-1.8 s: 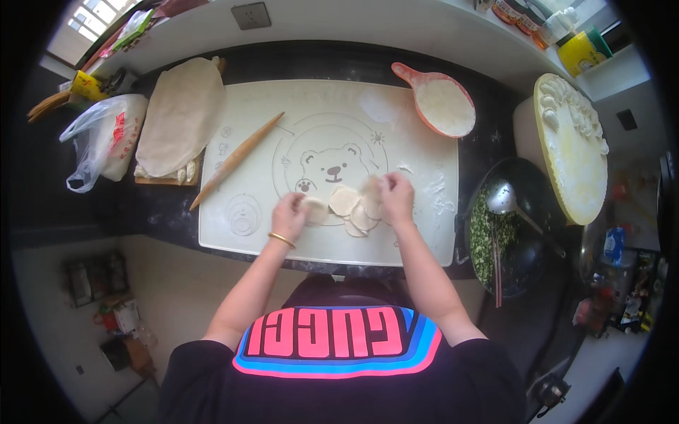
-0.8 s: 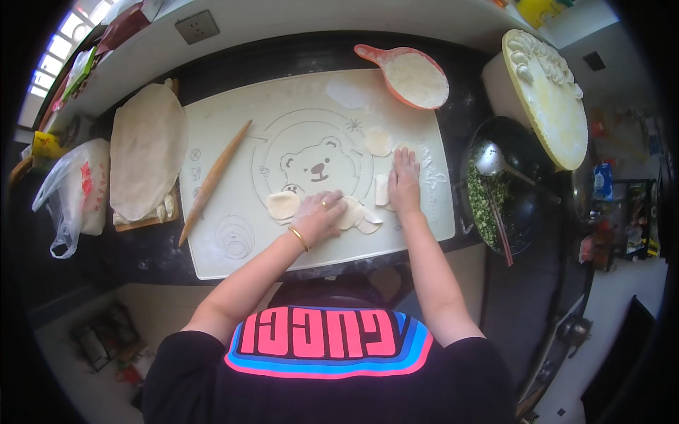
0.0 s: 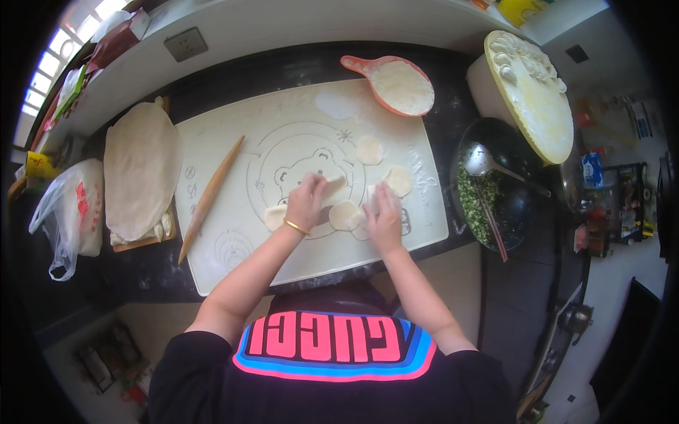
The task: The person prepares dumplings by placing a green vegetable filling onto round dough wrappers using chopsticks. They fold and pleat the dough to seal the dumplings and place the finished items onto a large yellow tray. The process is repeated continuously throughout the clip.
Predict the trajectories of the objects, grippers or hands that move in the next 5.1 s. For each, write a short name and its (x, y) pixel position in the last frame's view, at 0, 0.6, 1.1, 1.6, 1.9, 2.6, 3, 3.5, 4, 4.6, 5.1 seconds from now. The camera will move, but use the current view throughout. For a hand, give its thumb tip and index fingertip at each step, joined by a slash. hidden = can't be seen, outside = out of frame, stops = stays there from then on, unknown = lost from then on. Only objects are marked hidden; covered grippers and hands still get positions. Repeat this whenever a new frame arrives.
round dough wrapper: hidden hidden hidden hidden hidden hidden (355, 212) (381, 180) (477, 187) (478, 198) (460, 203)
round dough wrapper: (333, 189) (332, 154) (307, 172) stops
round dough wrapper: (373, 195) (377, 198) (377, 197) (381, 133) (377, 143) stops
round dough wrapper: hidden hidden hidden hidden hidden hidden hidden (373, 228) (372, 223) (341, 210) (351, 212)
left hand: (327, 185)/(323, 183) (374, 177)/(380, 150) (377, 210)/(382, 188) (376, 151)/(384, 141) (366, 187)/(377, 170) (353, 222)/(350, 215) (352, 222)/(346, 213) (374, 212)/(365, 198) (373, 235)/(371, 225) (330, 205)/(329, 206) (458, 204)/(455, 199)
right hand: (362, 209)/(373, 189) (370, 205)/(383, 195) (376, 208)/(381, 202) (380, 192)/(393, 167) (386, 186)/(402, 164) (361, 222)/(362, 215) (361, 212)/(364, 210) (391, 180)/(389, 179) (490, 183)/(484, 180) (491, 192)/(484, 189) (474, 201)/(468, 195)

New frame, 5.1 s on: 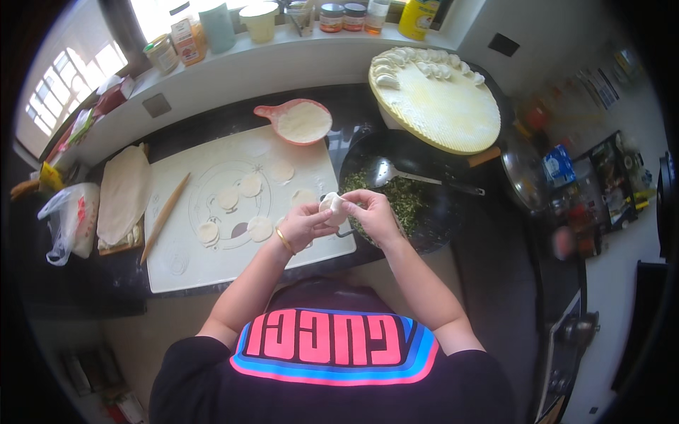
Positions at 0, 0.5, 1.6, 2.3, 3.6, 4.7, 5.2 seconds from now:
pair of brown chopsticks: hidden (400, 228) (433, 223) (430, 204) (428, 200) (432, 194) (436, 197)
round dough wrapper: (333, 208) (323, 198) (333, 215) (353, 202) (354, 192) (373, 191) (373, 194)
left hand: (329, 208)/(336, 206) (314, 185)/(328, 182) (312, 197)/(337, 198) (322, 185)/(358, 186) (329, 170)/(358, 178) (348, 164)/(376, 176) (350, 166)/(380, 181)
right hand: (344, 204)/(340, 199) (406, 240)/(399, 236) (441, 213)/(435, 217) (450, 196)/(443, 199) (449, 197)/(443, 200) (465, 187)/(458, 192) (465, 184)/(458, 189)

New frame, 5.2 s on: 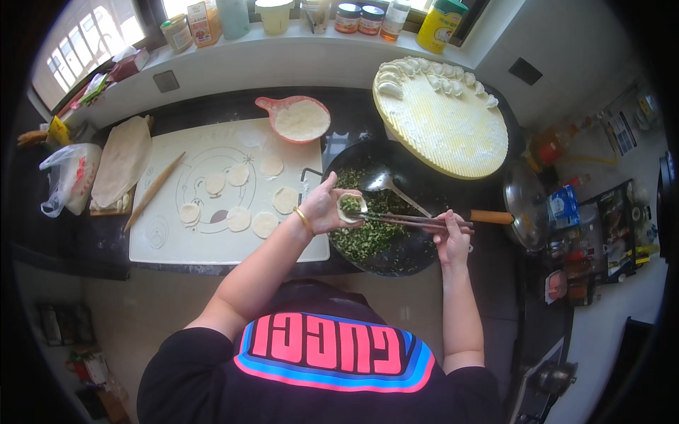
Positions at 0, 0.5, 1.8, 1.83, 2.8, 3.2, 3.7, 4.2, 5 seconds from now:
pair of brown chopsticks: (417, 220) (411, 210) (410, 211) (410, 211) (363, 250) stops
round dough wrapper: (351, 206) (351, 209) (346, 211) (346, 211) (337, 205) (343, 218) (341, 222) (350, 211) (351, 209)
left hand: (332, 172)/(361, 193) (332, 173)/(361, 193) (327, 173)/(361, 198) (327, 173)/(360, 198) (315, 172)/(348, 195) (328, 180)/(361, 209) (335, 184)/(362, 214) (353, 218)/(357, 203) (353, 219)/(360, 201)
right hand: (453, 212)/(444, 216) (452, 203)/(442, 208) (442, 197)/(433, 204) (441, 196)/(432, 204) (368, 244)/(363, 238) (355, 227)/(357, 211) (355, 227)/(356, 221) (381, 211)/(375, 201) (371, 217)/(372, 214)

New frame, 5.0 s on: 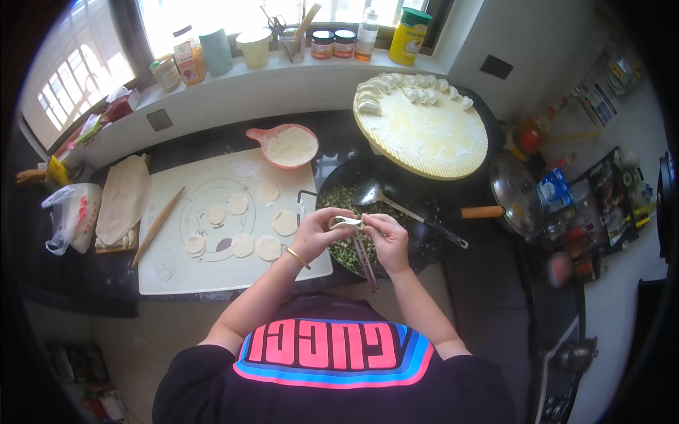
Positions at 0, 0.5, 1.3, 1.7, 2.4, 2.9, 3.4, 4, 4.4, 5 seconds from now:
round dough wrapper: (346, 223) (346, 221) (346, 220) (345, 222) (348, 220) (349, 222) (346, 223) (341, 225) (333, 224) (313, 224)
left hand: (349, 231)/(353, 214) (350, 230)/(353, 213) (354, 227)/(355, 211) (356, 231)/(355, 213) (355, 229)/(354, 208) (357, 237)/(351, 202) (353, 238)/(344, 199) (351, 237)/(339, 192) (345, 237)/(330, 194) (321, 233)/(308, 199)
right hand: (366, 227)/(366, 224) (367, 223)/(366, 221) (365, 218)/(366, 215) (364, 218)/(363, 211) (361, 215)/(361, 213) (359, 216)/(358, 215) (355, 219)/(354, 216) (342, 218)/(342, 215) (333, 216)/(334, 215) (314, 219)/(318, 216)

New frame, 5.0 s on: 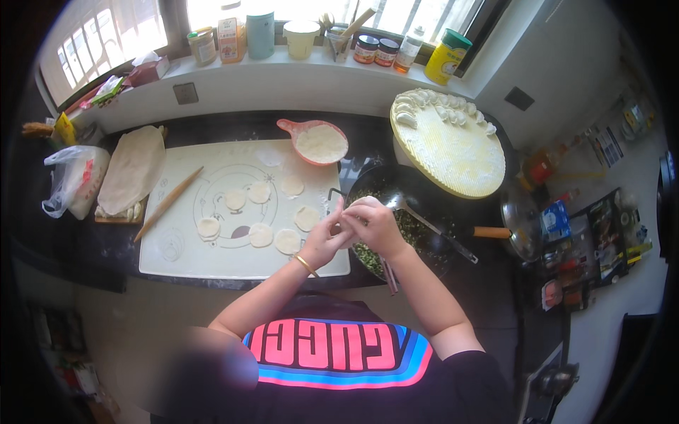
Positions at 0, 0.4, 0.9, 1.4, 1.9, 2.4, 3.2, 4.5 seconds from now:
round dough wrapper: (346, 224) (338, 227) (339, 227) (335, 227) (336, 227) (334, 226) (332, 226) (289, 204)
left hand: (352, 233)/(342, 198) (344, 233)/(338, 199) (340, 235)/(338, 201) (337, 233)/(333, 200) (338, 234)/(336, 204) (335, 233)/(334, 204) (333, 232)/(335, 207) (291, 218)/(296, 210)
right hand: (350, 219)/(354, 217) (344, 220)/(347, 217) (338, 221)/(339, 218) (340, 222)/(342, 220) (337, 221)/(338, 216) (339, 222)/(341, 219) (339, 224)/(341, 223) (299, 249)/(305, 227)

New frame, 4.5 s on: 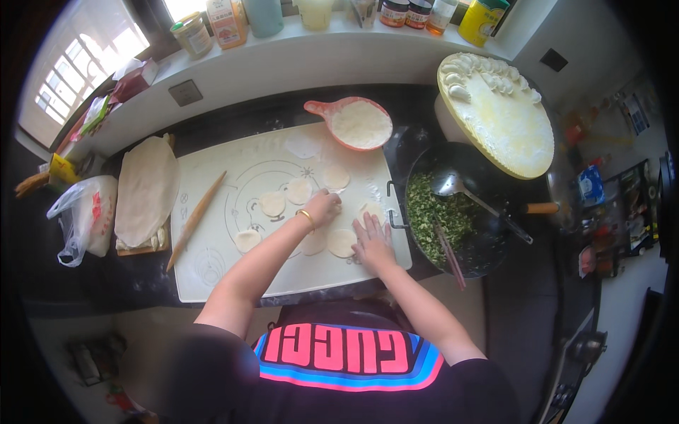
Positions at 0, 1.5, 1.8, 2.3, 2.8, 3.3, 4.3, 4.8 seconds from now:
pair of brown chopsticks: (450, 255) (448, 249) (488, 219) (475, 214) (467, 213) (461, 212) (487, 216) (464, 219)
round dough wrapper: (342, 243) (356, 226) (379, 232) (394, 239) (395, 241) (405, 231) (440, 212) (409, 214)
left hand: (336, 211)/(340, 202) (344, 210)/(355, 207) (357, 213)/(372, 207) (367, 221)/(390, 215) (367, 222)/(391, 218) (374, 209)/(403, 208) (411, 188)/(437, 192) (379, 191)/(405, 192)
right hand: (352, 246)/(355, 221) (449, 251)/(448, 246) (486, 215)/(483, 213) (481, 207)/(476, 208) (475, 207)/(470, 208) (479, 207)/(472, 210) (520, 212)/(514, 213) (482, 210)/(479, 210)

